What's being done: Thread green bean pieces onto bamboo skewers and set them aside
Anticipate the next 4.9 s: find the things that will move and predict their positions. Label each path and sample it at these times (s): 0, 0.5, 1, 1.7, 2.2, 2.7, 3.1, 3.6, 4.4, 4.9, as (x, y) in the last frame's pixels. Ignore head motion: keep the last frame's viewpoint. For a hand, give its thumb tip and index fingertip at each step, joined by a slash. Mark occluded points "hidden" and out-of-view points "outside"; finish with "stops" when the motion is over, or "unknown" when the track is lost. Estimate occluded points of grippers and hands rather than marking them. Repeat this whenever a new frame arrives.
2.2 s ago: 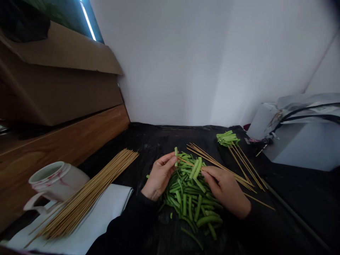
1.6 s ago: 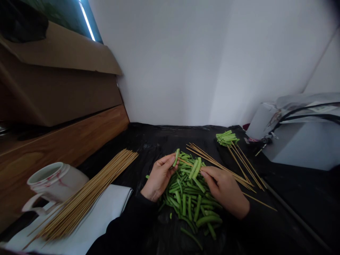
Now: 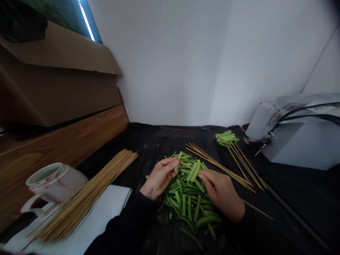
bamboo skewer with green beans: (197, 171) (196, 172) (196, 172) (196, 173) (198, 170) (203, 171) (205, 173) (200, 168) stops
green bean piece: (179, 159) (180, 159) (181, 160) (190, 167) (194, 167) (197, 168) (201, 171) (193, 166) stops
green bean piece: hidden hidden hidden hidden hidden hidden (195, 172) (174, 158) stops
left hand: (180, 162)/(180, 159) (180, 163)/(180, 161) (182, 164)/(182, 162) (192, 174)/(190, 172) (192, 169)/(190, 167) (187, 164)/(189, 171) (200, 182)/(197, 177) (175, 158)/(175, 156) stops
right hand: (202, 176)/(196, 180) (201, 176)/(197, 182) (201, 177)/(197, 183) (199, 177)/(193, 179) (200, 174)/(199, 178) (201, 178)/(205, 179) (200, 178)/(202, 178) (205, 172)/(200, 173) (203, 174)/(199, 174) (204, 174)/(200, 177)

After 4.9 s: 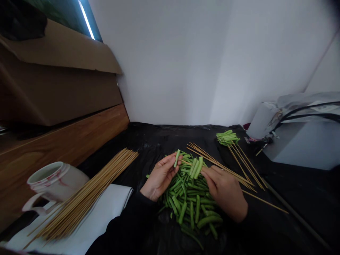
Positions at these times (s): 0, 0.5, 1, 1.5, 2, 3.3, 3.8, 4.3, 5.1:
green bean piece: (193, 167) (193, 167) (193, 168) (193, 169) (193, 169) (191, 170) (190, 172) (200, 160) (196, 164)
green bean piece: (177, 158) (177, 158) (179, 159) (181, 160) (181, 160) (188, 164) (187, 168) (196, 158) (193, 162)
left hand: (177, 158)/(179, 154) (178, 158)/(180, 156) (180, 160)/(182, 160) (182, 161)/(184, 165) (182, 162)/(184, 165) (189, 167)/(190, 170) (189, 169)/(188, 171) (175, 155)/(178, 156) (178, 161)/(180, 160)
right hand: (205, 173)/(201, 176) (205, 174)/(201, 176) (205, 174)/(201, 178) (203, 175)/(201, 182) (203, 176)/(199, 181) (202, 177)/(196, 180) (201, 178)/(197, 185) (209, 169)/(204, 170) (205, 171)/(201, 173)

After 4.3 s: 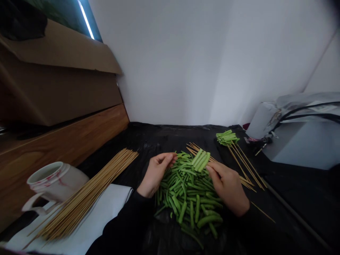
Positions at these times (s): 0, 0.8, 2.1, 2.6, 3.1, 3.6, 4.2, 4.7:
bamboo skewer with green beans: (205, 164) (201, 167) (200, 168) (200, 168) (198, 169) stops
green bean piece: (200, 160) (196, 163) (195, 164) (194, 165) (192, 166) stops
green bean piece: (197, 158) (193, 161) (191, 163) (190, 164) (189, 165) stops
left hand: (175, 155)/(178, 155) (179, 161)/(180, 160) (176, 163)/(177, 160) (173, 155)/(175, 152) (177, 157)/(178, 153) (179, 158)/(179, 155) (180, 161)/(179, 157) (180, 161)/(180, 158)
right hand: (209, 168)/(204, 170) (205, 171)/(201, 172) (204, 172)/(200, 174) (204, 173)/(200, 176) (203, 174)/(198, 176) (203, 174)/(198, 178) (203, 175)/(199, 180) (203, 175)/(199, 180)

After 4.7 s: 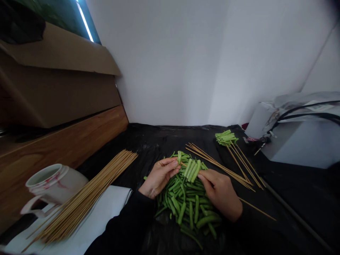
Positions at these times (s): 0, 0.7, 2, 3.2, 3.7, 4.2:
bamboo skewer with green beans: (197, 171) (196, 172) (208, 159) (196, 171) stops
green bean piece: (191, 169) (190, 170) (202, 154) (189, 166) stops
green bean piece: (188, 167) (187, 167) (199, 152) (186, 164) stops
green bean piece: (179, 157) (184, 162) (196, 152) (183, 163) stops
left hand: (179, 162)/(178, 159) (187, 167)/(188, 165) (185, 156)/(186, 156) (177, 160)/(177, 154) (176, 158)/(176, 155) (177, 162)/(177, 159)
right hand: (201, 176)/(197, 181) (200, 176)/(195, 180) (212, 164)/(207, 164) (202, 175)/(197, 177) (201, 175)/(197, 179) (201, 177)/(197, 181)

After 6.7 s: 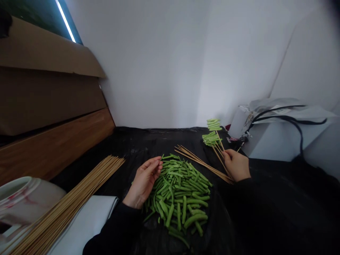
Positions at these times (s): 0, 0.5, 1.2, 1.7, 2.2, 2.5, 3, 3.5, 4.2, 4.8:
bamboo skewer with green beans: (220, 140) (229, 147) (223, 147) (223, 148) (221, 151) stops
bamboo skewer: hidden hidden hidden hidden hidden (207, 164) (203, 155) (196, 157) (178, 179) (195, 162)
green bean piece: hidden hidden hidden hidden hidden hidden (163, 202) (170, 169) (173, 172) (158, 162)
left hand: (161, 162)/(161, 158) (161, 162)/(161, 159) (161, 163)/(162, 160) (163, 163)/(163, 161) (167, 166)/(167, 165) (171, 170)/(170, 171) (166, 215)/(171, 205) (167, 169)/(166, 173) (175, 175)/(175, 171) (161, 162)/(163, 158)
right hand: (224, 152)/(222, 154) (230, 157)/(229, 158) (228, 156)/(226, 154) (227, 157)/(226, 156) (206, 164)/(206, 164) (207, 165)/(207, 168) (209, 159)/(207, 158) (199, 164)/(196, 160) (183, 181)/(179, 175) (197, 165)/(194, 161)

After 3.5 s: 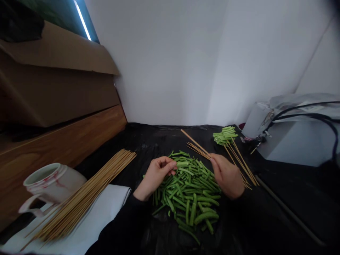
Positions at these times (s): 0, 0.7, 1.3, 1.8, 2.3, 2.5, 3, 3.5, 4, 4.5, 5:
bamboo skewer: (208, 154) (189, 175) (206, 159) (214, 170) (219, 161) (213, 149) (224, 180) (221, 180) (222, 180) (221, 181) (218, 181)
green bean piece: (181, 164) (185, 167) (170, 157) (171, 158) (171, 158) (168, 156) (177, 162) (174, 158) (174, 157) (175, 158) (176, 159)
left hand: (178, 164)/(177, 168) (186, 170)/(186, 167) (172, 157)/(174, 153) (173, 158)/(176, 155) (173, 158)/(176, 156) (171, 157)/(173, 153) (180, 164)/(183, 159) (176, 162)/(177, 155) (177, 161)/(177, 156) (176, 161)/(176, 158) (177, 163)/(177, 160)
right hand: (211, 161)/(207, 157) (194, 177)/(190, 170) (209, 162)/(206, 158) (211, 166)/(201, 156) (217, 154)/(203, 158) (205, 164)/(196, 167) (201, 174)/(193, 164) (206, 175)/(194, 164) (204, 175)/(194, 165) (204, 176)/(194, 167) (203, 176)/(194, 170)

